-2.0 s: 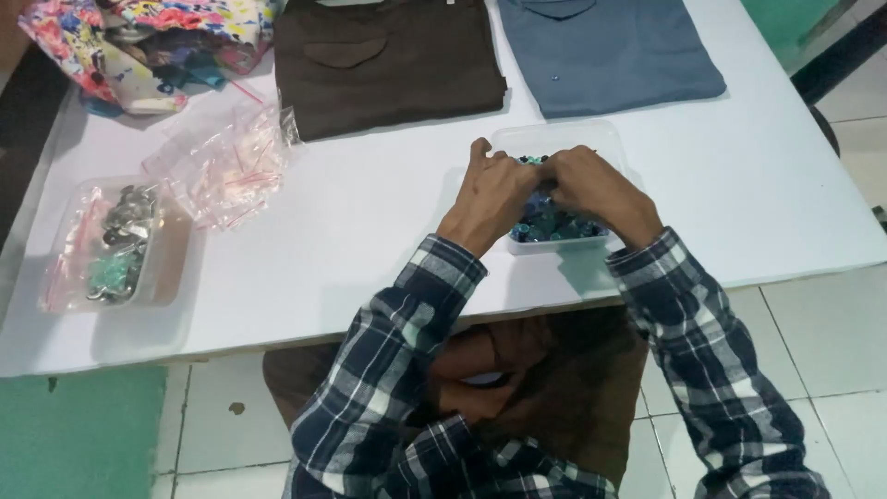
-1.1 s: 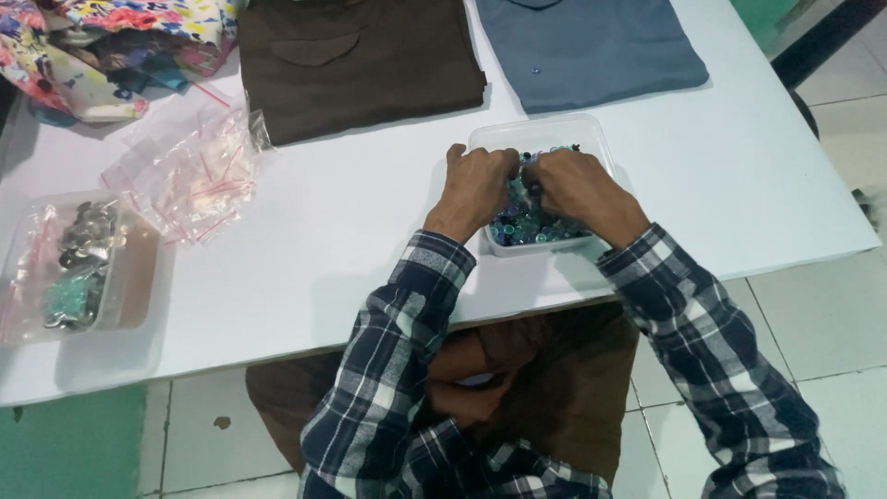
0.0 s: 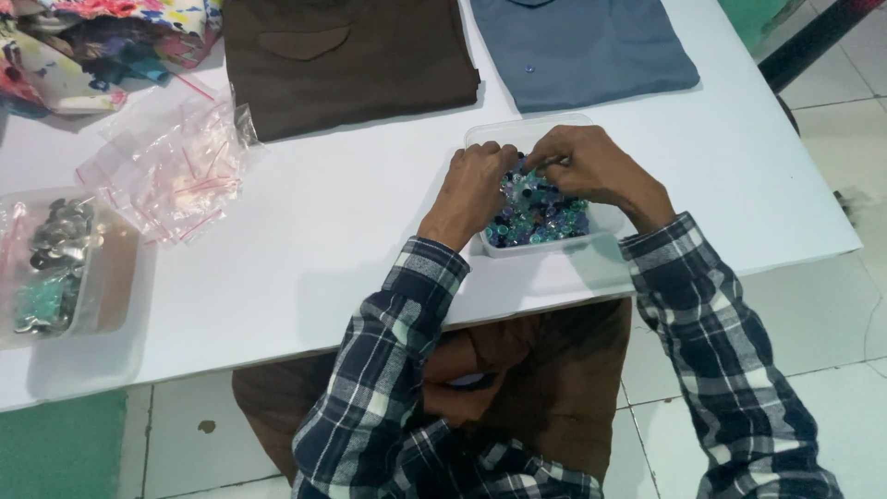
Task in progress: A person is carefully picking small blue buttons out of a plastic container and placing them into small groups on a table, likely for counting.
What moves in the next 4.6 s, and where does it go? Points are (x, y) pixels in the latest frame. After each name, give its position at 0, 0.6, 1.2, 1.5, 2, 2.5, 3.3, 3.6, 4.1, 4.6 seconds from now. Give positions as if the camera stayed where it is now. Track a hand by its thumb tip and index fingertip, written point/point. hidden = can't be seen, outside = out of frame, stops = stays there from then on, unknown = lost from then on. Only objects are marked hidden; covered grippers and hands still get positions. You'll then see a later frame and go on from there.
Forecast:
small teal buttons: hidden hidden (536, 159) (526, 150) (511, 157) (529, 155) (452, 168) (386, 196) (392, 192) (396, 195)
left hand: (491, 182)/(513, 164) (491, 187)/(505, 179) (501, 160)/(516, 149) (513, 157)/(525, 144) (507, 161)/(515, 148) (510, 165)/(521, 150) (450, 176)/(450, 157) (384, 205)/(383, 188) (387, 201)/(391, 183) (389, 205)/(379, 174)
right hand: (543, 171)/(521, 163) (528, 176)/(518, 176) (541, 160)/(536, 150) (532, 163)/(526, 145) (542, 190)/(537, 177) (535, 155)/(527, 151) (455, 177)/(444, 157) (389, 201)/(379, 190) (399, 194)/(389, 175) (402, 204)/(401, 171)

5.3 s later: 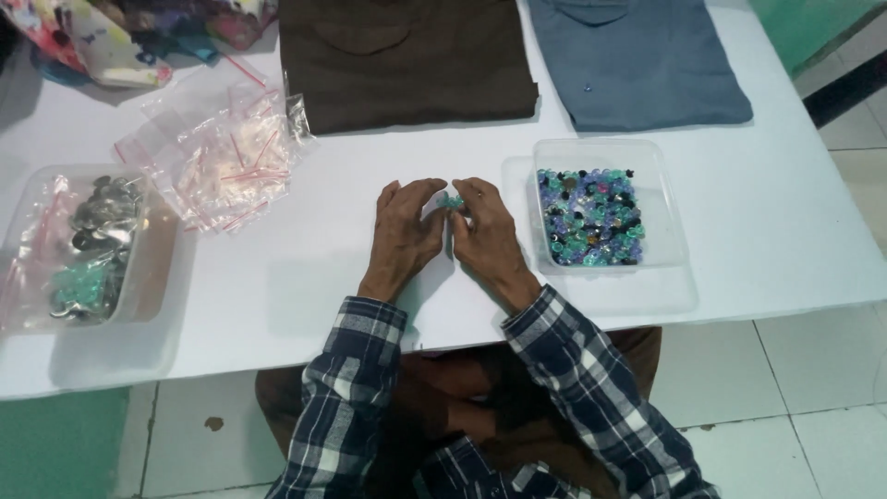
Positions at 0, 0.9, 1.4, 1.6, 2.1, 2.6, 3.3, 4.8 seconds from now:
small teal buttons: hidden hidden hidden hidden (610, 174) (593, 173) (596, 161) (627, 169)
left hand: (443, 211)/(445, 185) (577, 201)/(575, 203) (574, 188)/(590, 189) (568, 194)/(589, 183) (597, 190)/(612, 163) (588, 182)/(599, 165) (590, 172)/(601, 151) (612, 176)/(619, 161)
right hand: (457, 211)/(453, 180) (618, 207)/(614, 204) (624, 203)/(606, 195) (613, 206)/(608, 200) (619, 186)/(606, 204) (611, 189)/(596, 181) (616, 198)/(598, 188) (631, 156)/(623, 169)

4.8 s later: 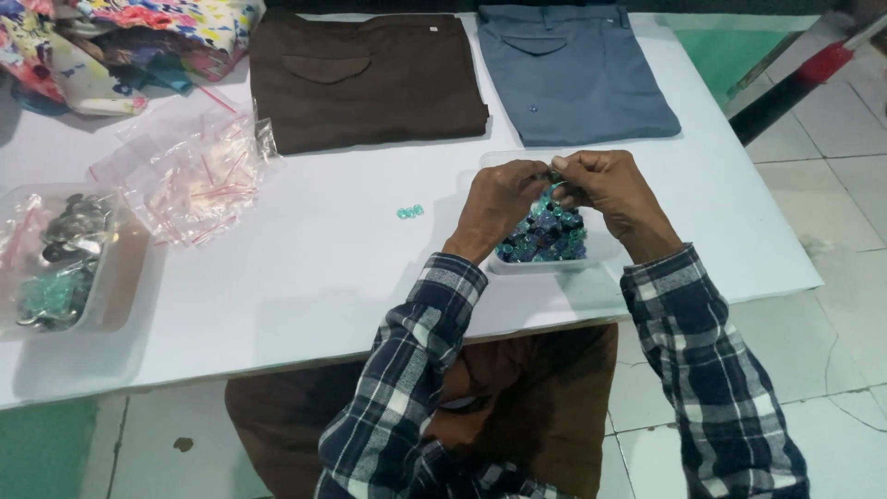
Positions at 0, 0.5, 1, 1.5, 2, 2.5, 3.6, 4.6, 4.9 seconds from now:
small teal buttons: (553, 173) (401, 213) (402, 221) (400, 220) hidden hidden hidden hidden hidden
left hand: (542, 180)/(546, 167) (404, 218)/(406, 209) (397, 225)/(397, 211) (388, 231)/(389, 210) (387, 226)/(393, 208) (392, 225)/(394, 203) (515, 218)/(526, 213) (540, 198)/(543, 200) (539, 198)/(545, 202)
right hand: (553, 161)/(549, 173) (407, 209)/(402, 205) (409, 223)/(411, 209) (415, 232)/(426, 202) (412, 228)/(420, 201) (410, 225)/(416, 194) (559, 201)/(551, 195) (580, 194)/(565, 185) (584, 213)/(586, 203)

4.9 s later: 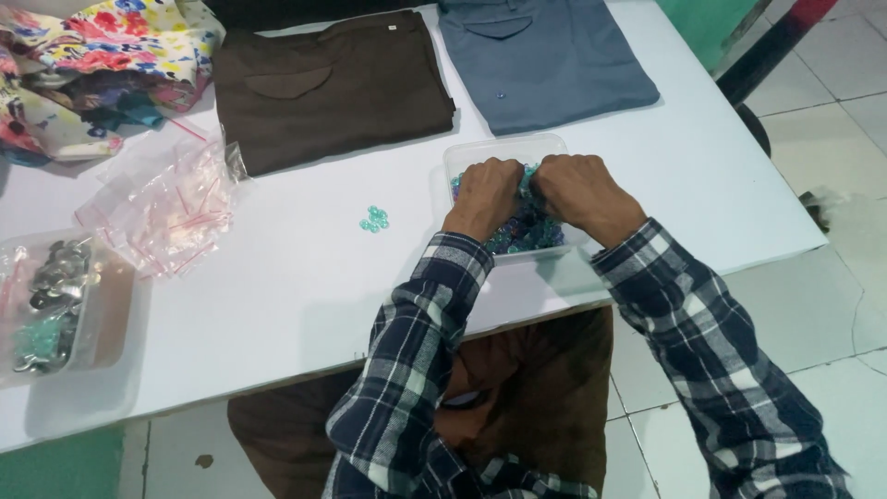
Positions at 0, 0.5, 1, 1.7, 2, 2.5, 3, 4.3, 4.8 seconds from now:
small teal buttons: (529, 172) (506, 154) (362, 235) hidden hidden hidden hidden hidden hidden
left hand: (504, 186)/(511, 189) (495, 163)/(502, 142) (356, 243)/(355, 230) (362, 246)/(350, 214) (359, 245)/(353, 217) (359, 243)/(350, 217) (435, 216)/(434, 189) (497, 186)/(500, 189) (504, 177)/(511, 156)
right hand: (552, 196)/(553, 185) (524, 160)/(518, 149) (373, 245)/(366, 235) (358, 243)/(362, 200) (363, 241)/(365, 222) (371, 235)/(369, 228) (441, 201)/(433, 197) (526, 187)/(519, 170) (513, 164)/(511, 156)

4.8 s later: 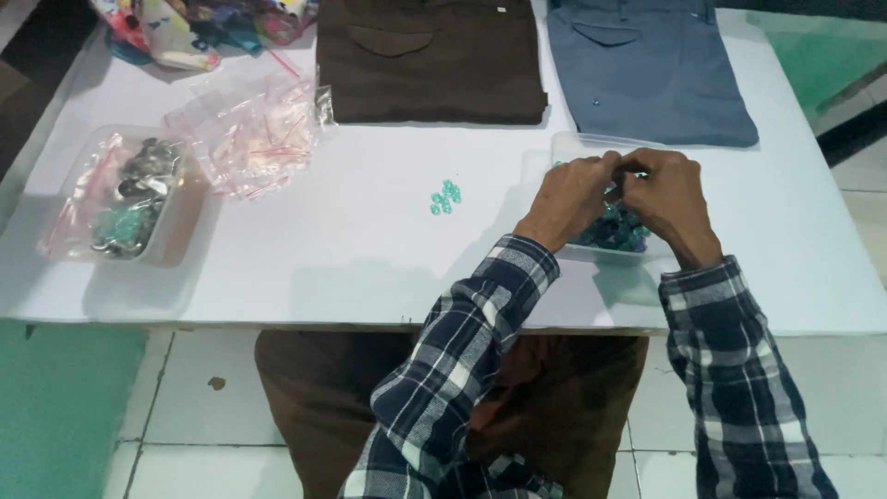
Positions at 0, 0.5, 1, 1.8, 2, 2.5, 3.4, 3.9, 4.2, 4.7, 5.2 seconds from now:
small teal buttons: (617, 177) (530, 183) hidden hidden hidden hidden hidden hidden hidden hidden hidden
small clear zip bag: hidden hidden hidden hidden hidden hidden (272, 130) (288, 163) (349, 190) (412, 202) (409, 231)
left hand: (601, 184)/(615, 164) (493, 178)/(497, 149) (435, 214)/(435, 183) (434, 207)/(437, 186) (430, 204)/(430, 183) (273, 156)/(253, 135) (271, 139)/(254, 127) (272, 166)/(277, 163) (344, 195)/(344, 191) (404, 206)/(407, 203) (422, 236)/(416, 233)
right hand: (611, 173)/(610, 165) (533, 186)/(534, 172) (439, 216)/(448, 183) (425, 211)/(428, 169) (423, 212)/(432, 165) (295, 174)/(269, 147) (285, 119)/(284, 122) (293, 159)/(294, 161) (372, 200)/(369, 193) (424, 215)/(428, 218) (404, 242)/(402, 243)

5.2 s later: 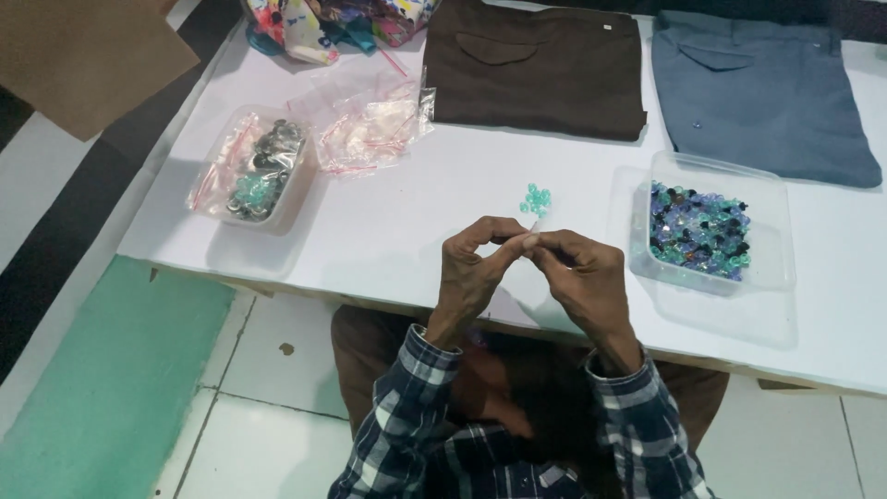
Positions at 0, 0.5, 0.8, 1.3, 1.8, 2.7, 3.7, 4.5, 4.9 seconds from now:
small clear zip bag: (528, 233) (532, 224) (523, 234) (546, 259) (534, 297) (484, 260) (507, 242) (526, 224) (499, 219)
left hand: (539, 240)/(533, 236) (523, 235)/(525, 238) (503, 243)/(513, 237) (539, 281)/(546, 261) (511, 323)/(518, 318) (469, 241)/(477, 242) (503, 224)/(508, 219) (530, 217)/(535, 209) (494, 205)/(495, 202)
right hand: (522, 243)/(520, 244) (545, 236)/(554, 218) (539, 262)/(516, 242) (564, 272)/(548, 279) (550, 313)/(540, 303) (587, 241)/(583, 227) (560, 224)/(555, 211) (562, 211)/(549, 177) (590, 233)/(588, 220)

